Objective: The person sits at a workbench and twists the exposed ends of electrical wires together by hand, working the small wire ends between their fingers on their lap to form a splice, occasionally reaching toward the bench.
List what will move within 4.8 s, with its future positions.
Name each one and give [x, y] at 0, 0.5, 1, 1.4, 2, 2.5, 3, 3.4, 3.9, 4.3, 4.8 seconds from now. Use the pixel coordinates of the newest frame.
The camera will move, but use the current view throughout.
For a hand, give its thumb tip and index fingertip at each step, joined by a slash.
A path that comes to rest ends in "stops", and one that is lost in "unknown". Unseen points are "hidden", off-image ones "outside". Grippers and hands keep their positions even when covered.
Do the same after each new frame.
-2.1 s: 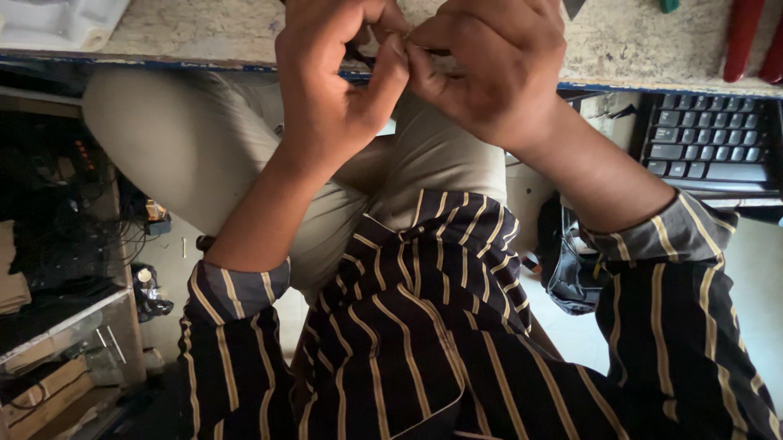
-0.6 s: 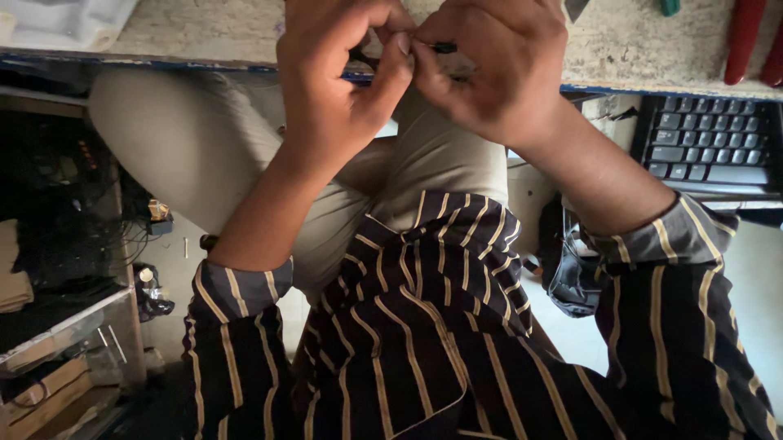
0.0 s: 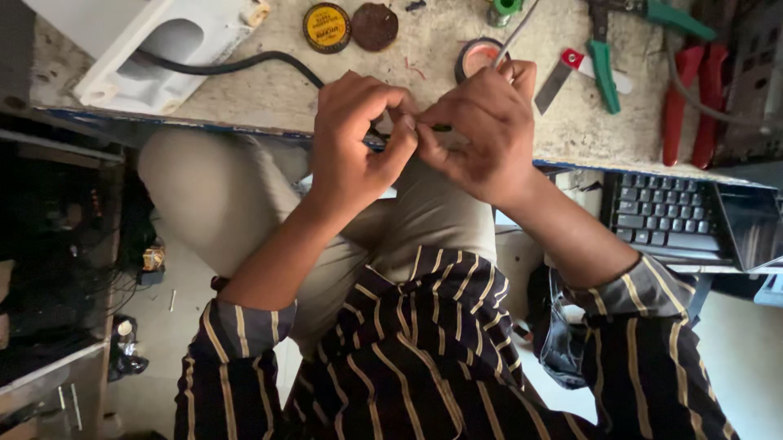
black power cable: [294, 62] [294, 62] [289, 60] [291, 62] [295, 65] [302, 69] [304, 72] stops
gray cable with thin wires: [504, 51] [505, 49] [499, 50] [499, 51] [501, 48] [496, 54] [447, 127] [444, 128] [450, 124] stops
left hand: [410, 123]/[405, 115] [412, 120]/[409, 114] [411, 123]/[404, 115] [406, 128]/[401, 119] [399, 126]/[383, 102] [409, 123]/[388, 103] [406, 121]/[387, 104] [406, 124]/[384, 104] [408, 120]/[381, 106] [408, 119]/[379, 110] [409, 126]/[390, 108]

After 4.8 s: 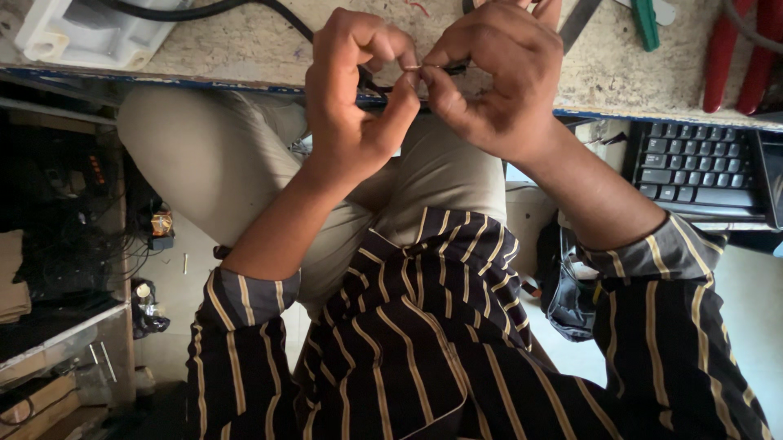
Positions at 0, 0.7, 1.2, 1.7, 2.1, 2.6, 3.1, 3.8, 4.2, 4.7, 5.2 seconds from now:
black power cable: [291, 18] [285, 12] [286, 15] [363, 81] [293, 21] [365, 84] [289, 16] stops
gray cable with thin wires: [454, 68] [455, 65] [453, 68] [454, 68] [458, 63] [460, 63] [462, 61] [465, 57] [461, 50] stops
left hand: [412, 74]/[390, 52] [406, 81]/[395, 56] [401, 73]/[391, 63] [400, 73]/[392, 66] [404, 74]/[396, 68] [405, 77]/[399, 60] [412, 77]/[415, 48] [403, 71]/[415, 56] [401, 68]/[404, 52] [403, 66]/[403, 51] [410, 71]/[408, 55]
right hand: [435, 76]/[446, 65] [439, 76]/[446, 70] [436, 73]/[444, 69] [440, 74]/[441, 69] [440, 67]/[445, 68] [440, 65]/[445, 68] [441, 67]/[447, 64] [443, 65]/[449, 63] [436, 69]/[448, 49] [433, 64]/[455, 40] [435, 66]/[460, 34]

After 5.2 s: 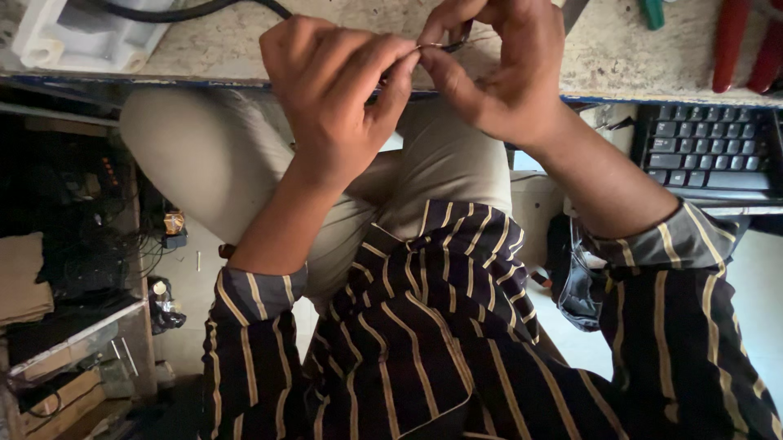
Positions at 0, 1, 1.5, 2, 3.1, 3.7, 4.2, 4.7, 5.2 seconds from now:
black power cable: [279, 10] [278, 10] [400, 83] [357, 99] [379, 86] [364, 91] [369, 88] [378, 88] [403, 72]
gray cable with thin wires: [462, 35] [461, 39] [452, 48] [448, 53] [457, 41] stops
left hand: [408, 61]/[404, 44] [401, 74]/[408, 47] [388, 81]/[417, 53] [385, 83]/[403, 68] [409, 81]/[404, 54] [399, 63]/[402, 58] [418, 66]/[411, 38] [402, 67]/[400, 58] [372, 76]/[381, 57]
right hand: [433, 55]/[457, 21] [429, 56]/[466, 21] [424, 76]/[460, 28] [426, 79]/[458, 36] [434, 71]/[439, 46] [437, 66]/[444, 50] [434, 60]/[445, 39] [434, 59]/[442, 43] [433, 59]/[440, 44]

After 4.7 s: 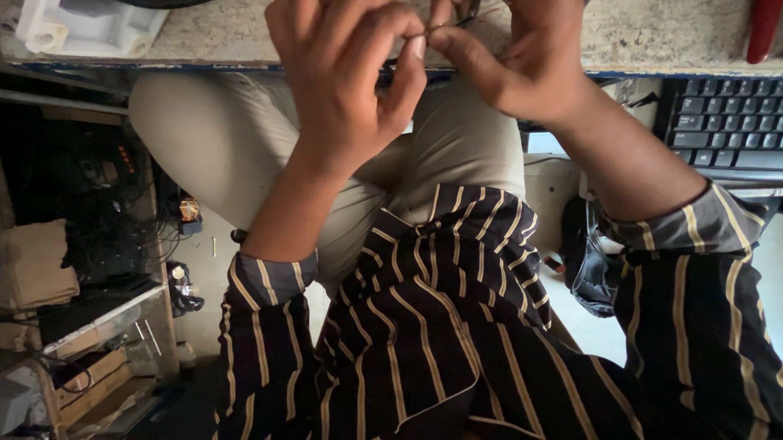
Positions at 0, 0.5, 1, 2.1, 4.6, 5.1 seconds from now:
black power cable: [387, 67] [412, 50] [316, 23] [389, 83] [299, 15] [402, 62]
left hand: [411, 44]/[409, 35] [380, 54]/[389, 34] [402, 39]/[411, 35] [420, 63]/[414, 53] [403, 32]/[409, 31] [408, 39]/[399, 22]

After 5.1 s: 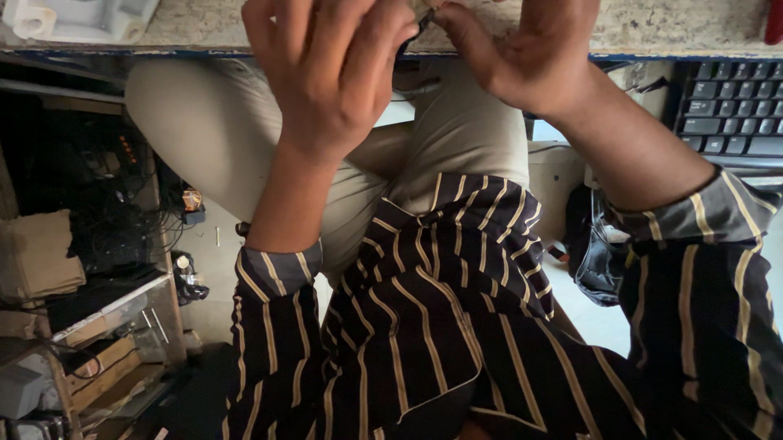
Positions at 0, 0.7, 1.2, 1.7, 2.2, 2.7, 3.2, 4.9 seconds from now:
black power cable: [404, 46] [408, 77] [350, 64] [343, 50] outside outside [440, 47] [426, 47]
gray cable with thin wires: hidden [443, 20] [435, 27] [436, 8] outside outside outside hidden
left hand: [409, 22]/[400, 4] [400, 32]/[405, 7] [398, 37]/[392, 40] [400, 12]/[380, 24] outside outside outside unknown

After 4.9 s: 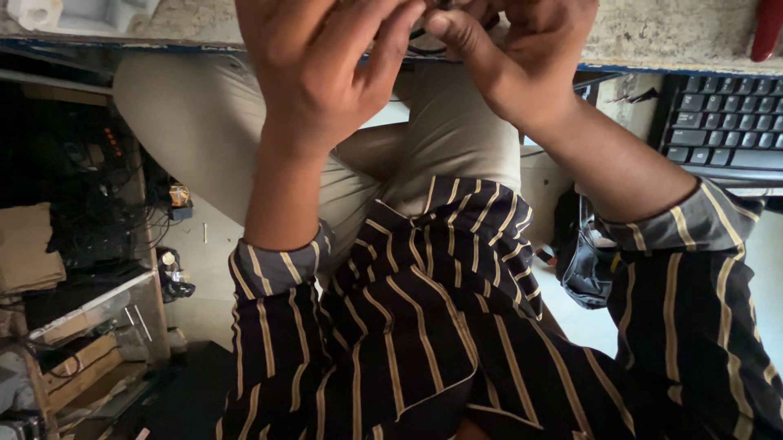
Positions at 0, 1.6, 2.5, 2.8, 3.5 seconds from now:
black power cable: [422, 50] [334, 11] [369, 26] [364, 23] [360, 14]

